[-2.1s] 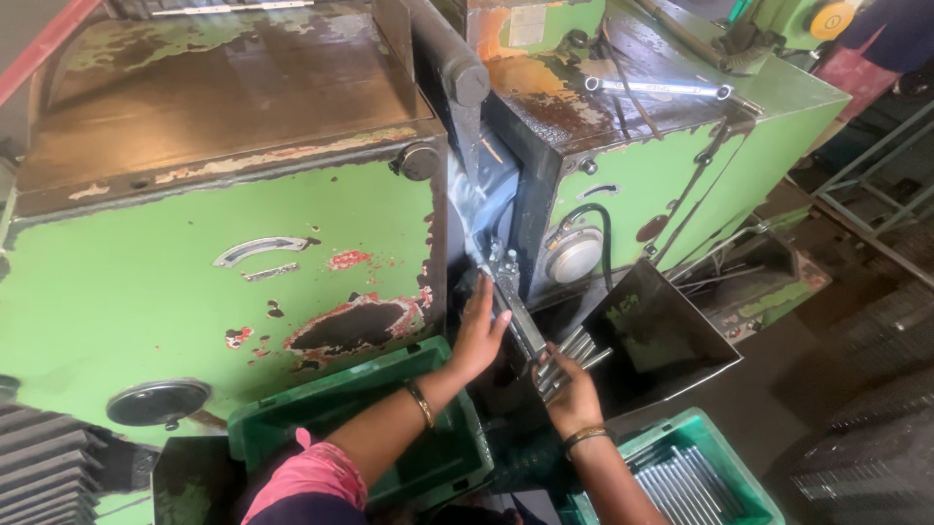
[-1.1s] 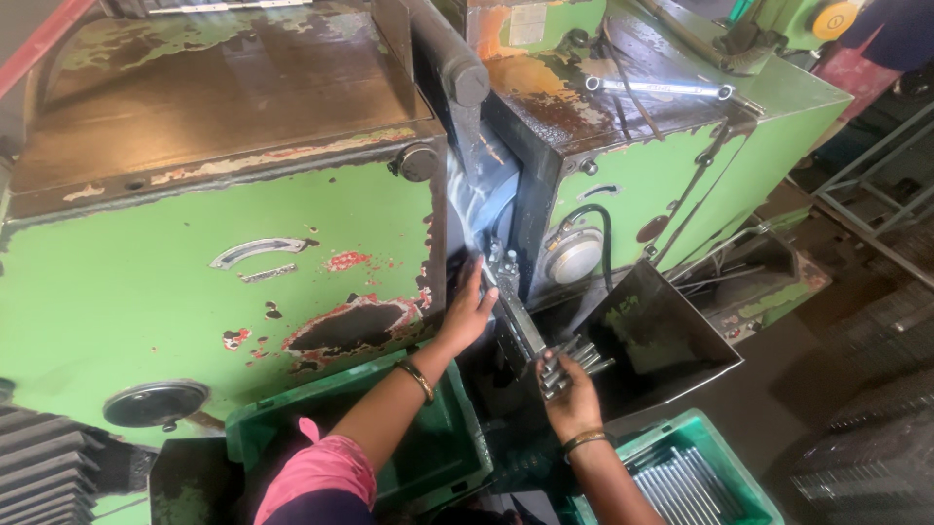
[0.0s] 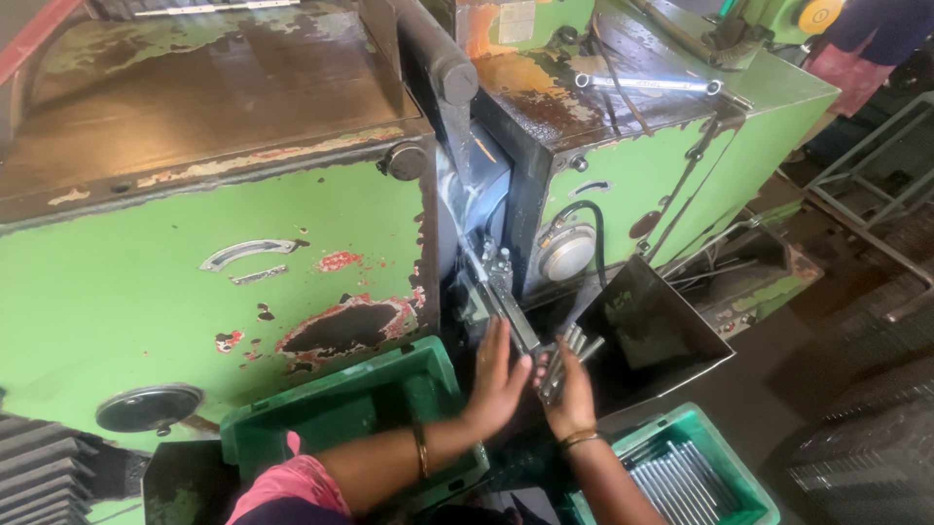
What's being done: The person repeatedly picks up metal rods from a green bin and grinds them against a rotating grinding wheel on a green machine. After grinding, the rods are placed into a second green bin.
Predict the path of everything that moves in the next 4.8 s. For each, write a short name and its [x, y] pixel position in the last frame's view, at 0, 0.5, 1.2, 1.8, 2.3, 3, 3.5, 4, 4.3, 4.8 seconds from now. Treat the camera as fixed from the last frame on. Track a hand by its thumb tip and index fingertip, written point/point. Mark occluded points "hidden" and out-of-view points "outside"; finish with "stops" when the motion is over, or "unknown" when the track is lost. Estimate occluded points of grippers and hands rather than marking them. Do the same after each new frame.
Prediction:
metal rod: [505, 324] [485, 290] [486, 278] [479, 271] hidden hidden hidden hidden hidden hidden
metal rod: hidden hidden hidden hidden [531, 359] [490, 297] [490, 288] [486, 276] [483, 271] hidden
left hand: [525, 359]/[501, 319] [502, 317]/[481, 281] [496, 298]/[475, 261] [488, 285]/[474, 257] [528, 375]/[509, 334] [504, 320]/[480, 278] [501, 305]/[480, 267] [496, 293]/[475, 256] [492, 287]/[475, 253] [498, 314]/[476, 280]
right hand: [566, 345]/[555, 337] [557, 351]/[552, 342] [567, 347]/[555, 336] [569, 348]/[560, 349] [543, 352]/[534, 349] [556, 350]/[551, 350] [559, 349]/[551, 348] [559, 349]/[547, 349] [565, 347]/[551, 344] [548, 358]/[537, 336]

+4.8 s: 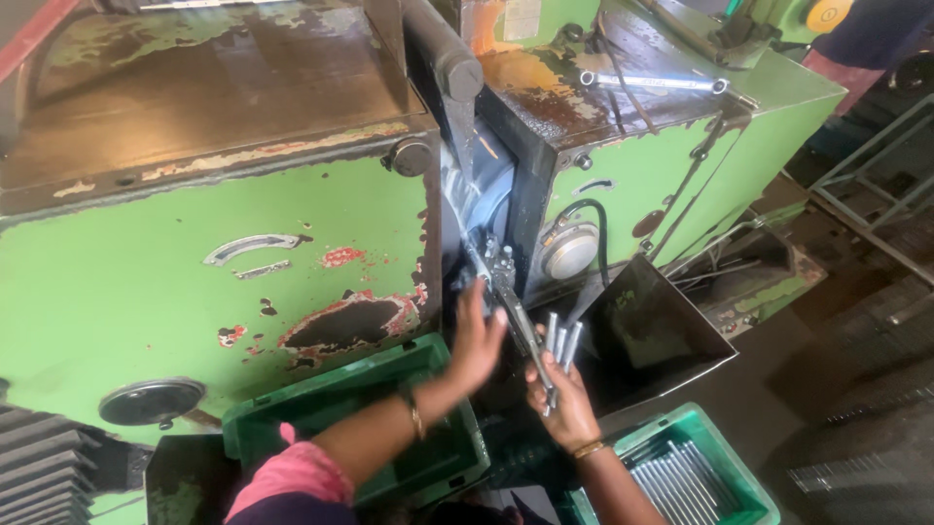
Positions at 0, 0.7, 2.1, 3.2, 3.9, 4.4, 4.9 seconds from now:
bunch of metal rods: [562, 350] [571, 356] [579, 361] [559, 354] [574, 349] stops
metal rod: [537, 362] [501, 306] [488, 271] hidden hidden hidden hidden
metal rod: hidden hidden hidden [519, 337] [495, 286] [492, 275] [489, 267]
left hand: [501, 313]/[479, 279] [512, 328]/[490, 289] [498, 287]/[480, 253] [536, 373]/[508, 326] [508, 307]/[486, 267] [502, 295]/[482, 258] [497, 285]/[481, 251]
right hand: [550, 357]/[540, 335] [567, 345]/[564, 331] [584, 348]/[570, 341] [561, 342]/[544, 335] [569, 346]/[573, 331] [581, 342]/[570, 339] [575, 350]/[569, 343]

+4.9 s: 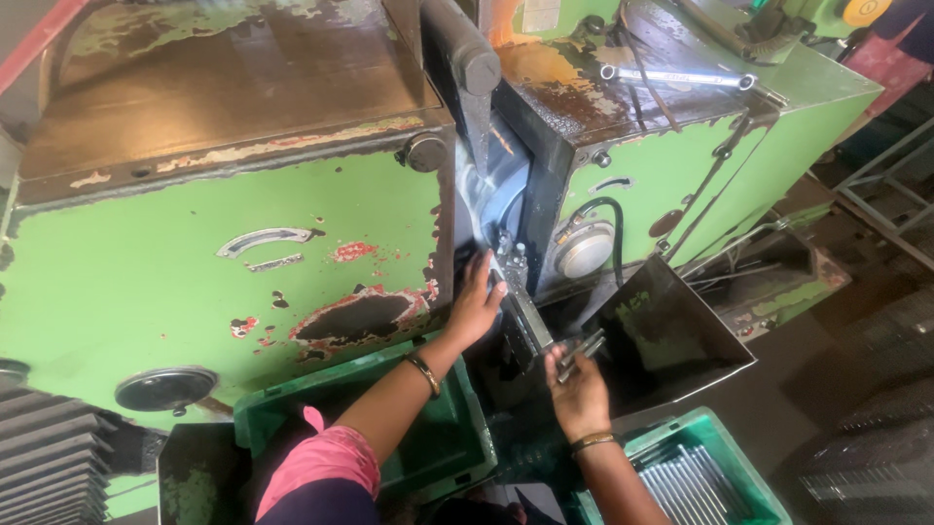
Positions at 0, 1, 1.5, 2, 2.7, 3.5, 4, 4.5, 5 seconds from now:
metal rod: hidden [510, 321] [502, 288] [501, 279] [494, 267] hidden hidden hidden hidden
metal rod: hidden hidden hidden hidden hidden [521, 334] [506, 295] [502, 283] [498, 275]
left hand: [503, 285]/[487, 251] [527, 351]/[502, 309] [515, 311]/[491, 269] [511, 296]/[489, 258] [502, 281]/[487, 250] [537, 372]/[512, 325] [518, 318]/[494, 275] [513, 303]/[491, 263] [508, 292]/[487, 254]
right hand: [581, 352]/[575, 345] [569, 345]/[555, 333] [570, 347]/[563, 332] [582, 346]/[568, 341] [581, 347]/[564, 326] stops

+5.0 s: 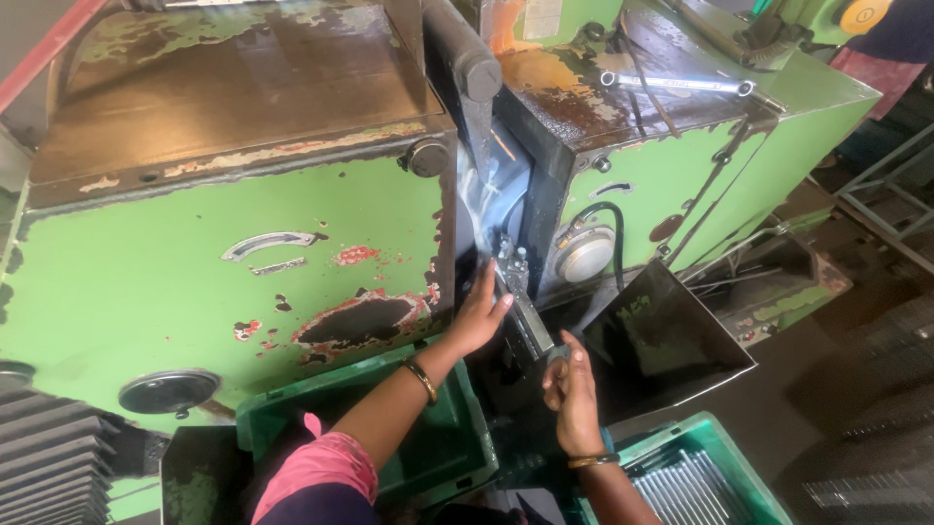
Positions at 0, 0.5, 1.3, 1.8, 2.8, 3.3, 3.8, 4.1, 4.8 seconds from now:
bunch of metal rods: hidden hidden hidden hidden [596, 500] [607, 500] [617, 514] [642, 496] [641, 498]
left hand: [510, 298]/[489, 260] [503, 287]/[488, 255] [504, 292]/[482, 262] [506, 323]/[492, 285] [511, 305]/[496, 269] [515, 305]/[500, 269] stops
right hand: [581, 350]/[562, 332] [579, 353]/[560, 336] [585, 355]/[571, 333] [680, 467]/[686, 452] [597, 510]/[598, 495] [588, 515]/[605, 486] [595, 516]/[617, 497] [632, 489]/[622, 491] [631, 496]/[622, 487]

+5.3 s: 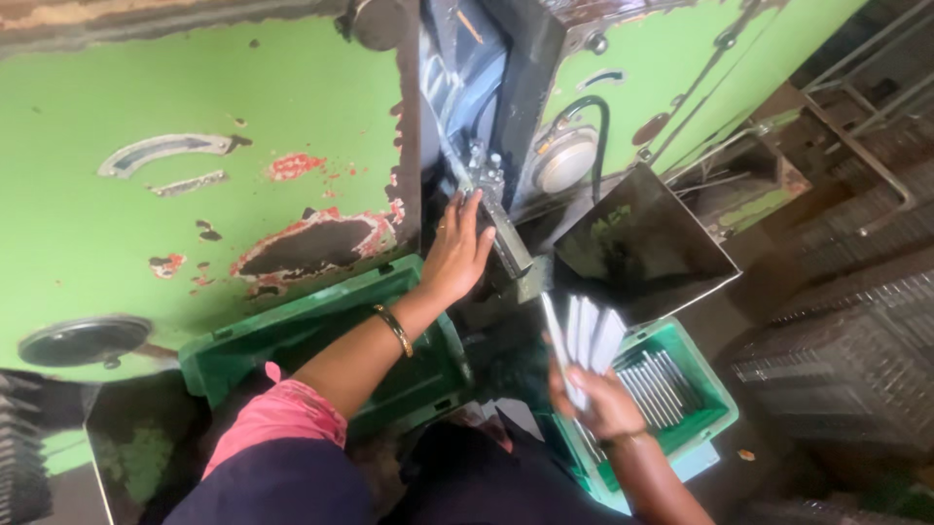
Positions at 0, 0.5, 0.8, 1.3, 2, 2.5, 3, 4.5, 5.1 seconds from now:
bunch of metal rods: [584, 344] [556, 295] [556, 294] [558, 302] [562, 301] [563, 300] [557, 291] [570, 308] [573, 306]
metal rod: hidden [517, 289] [505, 270] [479, 233] [469, 206] [461, 205] hidden hidden hidden
metal rod: hidden hidden hidden hidden hidden hidden [518, 287] [472, 218] [465, 202]
left hand: [492, 231]/[474, 190] [496, 269]/[473, 230] [528, 328]/[503, 281] [491, 254]/[468, 214] [478, 224]/[464, 189] [471, 216]/[463, 191] [536, 339]/[511, 288] [483, 232]/[463, 194] [476, 216]/[465, 190]
right hand: [576, 374]/[553, 343] [536, 302]/[531, 293] [539, 294]/[529, 296] [547, 293]/[541, 290] [555, 291]/[544, 287] [562, 292]/[547, 291] [540, 299]/[527, 295] [563, 297]/[565, 283] [570, 292]/[548, 294]

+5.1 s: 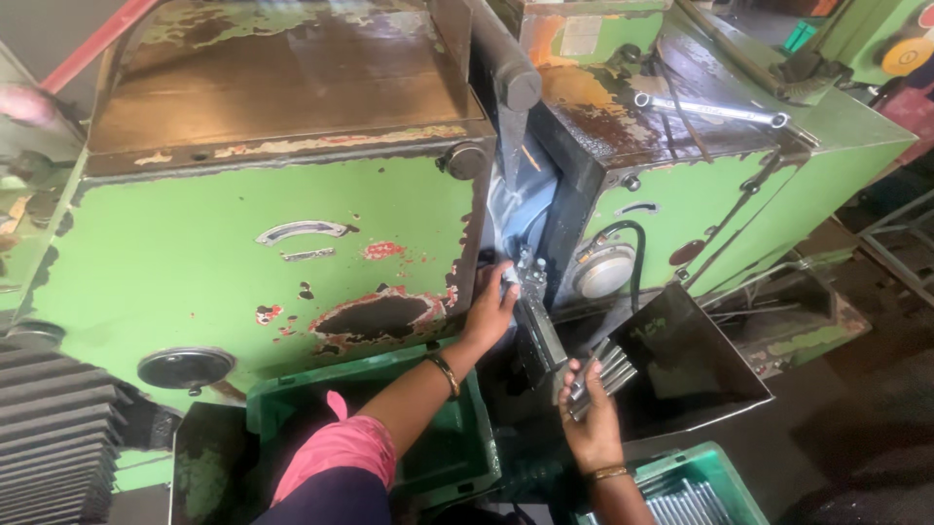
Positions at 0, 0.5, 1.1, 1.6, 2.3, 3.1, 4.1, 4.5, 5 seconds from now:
bunch of metal rods: [600, 379] [592, 375] [584, 381] [583, 381] [587, 386] [580, 379] [590, 379] stops
metal rod: hidden [568, 358] [530, 325] [518, 296] [511, 280] hidden hidden hidden hidden
metal rod: hidden hidden hidden hidden hidden [553, 377] [518, 302] [513, 289] [512, 279]
left hand: [516, 287]/[509, 264] [535, 338]/[515, 305] [539, 350]/[519, 307] [526, 318]/[508, 276] [519, 298]/[505, 263] [522, 320]/[500, 288] [528, 322]/[507, 277] [522, 310]/[504, 270] [519, 296]/[504, 259]
right hand: [597, 365]/[577, 365] [581, 375]/[570, 375] [575, 370]/[569, 370] [575, 371]/[569, 369] [584, 371]/[574, 371] [566, 381]/[560, 350] [582, 373]/[587, 358] [589, 369]/[585, 360] [592, 370]/[582, 365]

